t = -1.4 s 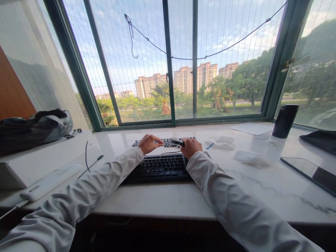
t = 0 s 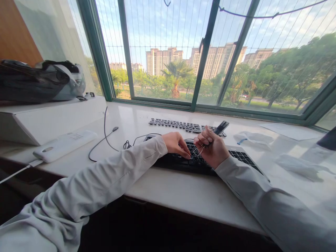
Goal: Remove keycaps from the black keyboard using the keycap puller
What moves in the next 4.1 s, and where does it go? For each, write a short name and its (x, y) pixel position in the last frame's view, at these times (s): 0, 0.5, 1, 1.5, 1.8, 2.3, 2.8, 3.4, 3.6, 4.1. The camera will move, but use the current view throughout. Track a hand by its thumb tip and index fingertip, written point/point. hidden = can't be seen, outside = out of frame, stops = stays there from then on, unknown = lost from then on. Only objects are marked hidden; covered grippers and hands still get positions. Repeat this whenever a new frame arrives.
black-handled wire keycap puller: (215, 134) (209, 135) (207, 132) (206, 134) (206, 133) (205, 137) (202, 138) (199, 142) (206, 138) (193, 137)
left hand: (192, 159)/(190, 154) (191, 158)/(190, 154) (191, 158)/(190, 154) (190, 157)/(189, 155) (191, 157)/(188, 155) (191, 159)/(187, 156) (189, 158)/(186, 156) (186, 156)/(186, 153) (191, 150)/(187, 148) (187, 137)/(185, 135)
right hand: (207, 123)/(212, 140) (198, 127)/(206, 143) (197, 124)/(202, 141) (195, 125)/(200, 141) (194, 127)/(200, 145) (192, 131)/(198, 150) (186, 135)/(192, 152) (185, 138)/(192, 154) (192, 133)/(198, 147) (194, 139)/(192, 137)

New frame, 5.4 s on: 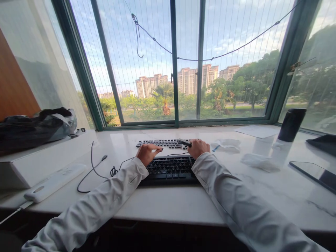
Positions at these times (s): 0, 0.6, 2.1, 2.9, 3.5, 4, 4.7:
black-handled wire keycap puller: (185, 143) (185, 145) (182, 147) (184, 144) (185, 143) (186, 142) (175, 148)
left hand: (163, 150)/(163, 149) (166, 147)/(167, 147) (165, 162)/(163, 162) (160, 171)/(164, 168) stops
right hand: (188, 146)/(190, 146) (190, 150)/(191, 148) (184, 149)/(186, 149) (183, 147)/(181, 149) (179, 141)/(180, 149) (180, 139)/(182, 148) (172, 140)/(170, 153)

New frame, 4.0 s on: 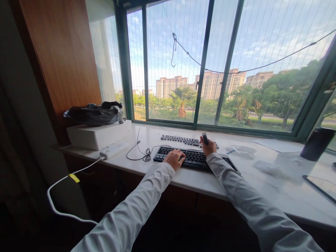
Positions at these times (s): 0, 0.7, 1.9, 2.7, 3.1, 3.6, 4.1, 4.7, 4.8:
black-handled wire keycap puller: (205, 140) (197, 143) hidden hidden (188, 149) (187, 149) (186, 151) (193, 143) (197, 142)
left hand: (185, 158)/(186, 158) (184, 157)/(185, 158) (185, 158)/(183, 157) (183, 152)/(182, 152) (178, 149)/(179, 148) (179, 148)/(181, 147) (182, 151)/(181, 148) stops
right hand: (201, 137)/(201, 144) (195, 136)/(192, 145) unknown

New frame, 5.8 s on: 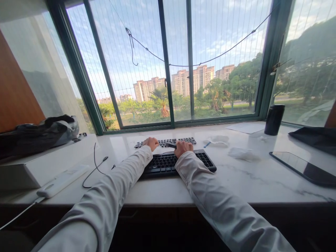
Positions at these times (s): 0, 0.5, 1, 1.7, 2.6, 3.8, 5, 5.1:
black-handled wire keycap puller: (171, 146) (170, 146) (169, 143) (175, 137) (160, 146) hidden (159, 145) (160, 145)
left hand: (159, 145)/(159, 145) (160, 146)/(160, 146) (158, 144)/(157, 143) (152, 164)/(153, 164) (154, 166)/(154, 165) (152, 166)/(153, 165) stops
right hand: (178, 149)/(178, 148) (177, 149)/(177, 148) (173, 146)/(175, 147) (168, 133)/(168, 143) (153, 142)/(154, 151) unknown

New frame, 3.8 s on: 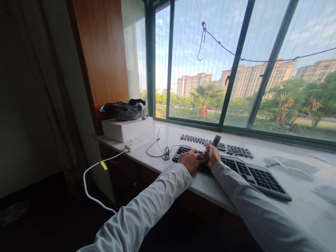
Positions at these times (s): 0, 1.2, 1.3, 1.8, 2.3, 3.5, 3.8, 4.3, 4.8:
black-handled wire keycap puller: hidden (215, 145) (215, 145) (213, 144) (211, 147) (211, 148) (212, 149) (206, 151) (204, 151)
left hand: (204, 162)/(203, 160) (202, 160)/(203, 161) (202, 160)/(203, 161) (203, 160)/(203, 160) (204, 162)/(202, 160) (203, 160)/(201, 160) (199, 154)/(198, 153) (198, 152)/(196, 150) (196, 152)/(197, 150)

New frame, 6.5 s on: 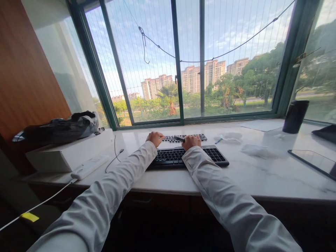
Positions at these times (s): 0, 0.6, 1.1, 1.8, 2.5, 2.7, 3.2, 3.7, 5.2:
black-handled wire keycap puller: (181, 139) (178, 140) (178, 140) (178, 139) (177, 140) (179, 136) (180, 135) (172, 139) (169, 141)
left hand: (165, 137)/(165, 138) (168, 142)/(168, 141) (168, 142)/(168, 141) (169, 136)/(169, 135) (159, 153)/(161, 152) (159, 153)/(162, 152) (163, 156)/(163, 156) (163, 158)/(164, 157) (161, 155)/(161, 155)
right hand: (184, 141)/(185, 143) (184, 142)/(184, 144) (184, 142)/(184, 144) (182, 142)/(184, 143) (181, 142)/(182, 143) (180, 139)/(181, 140) (173, 130)/(172, 139) (166, 136)/(168, 145) (159, 140)/(167, 149)

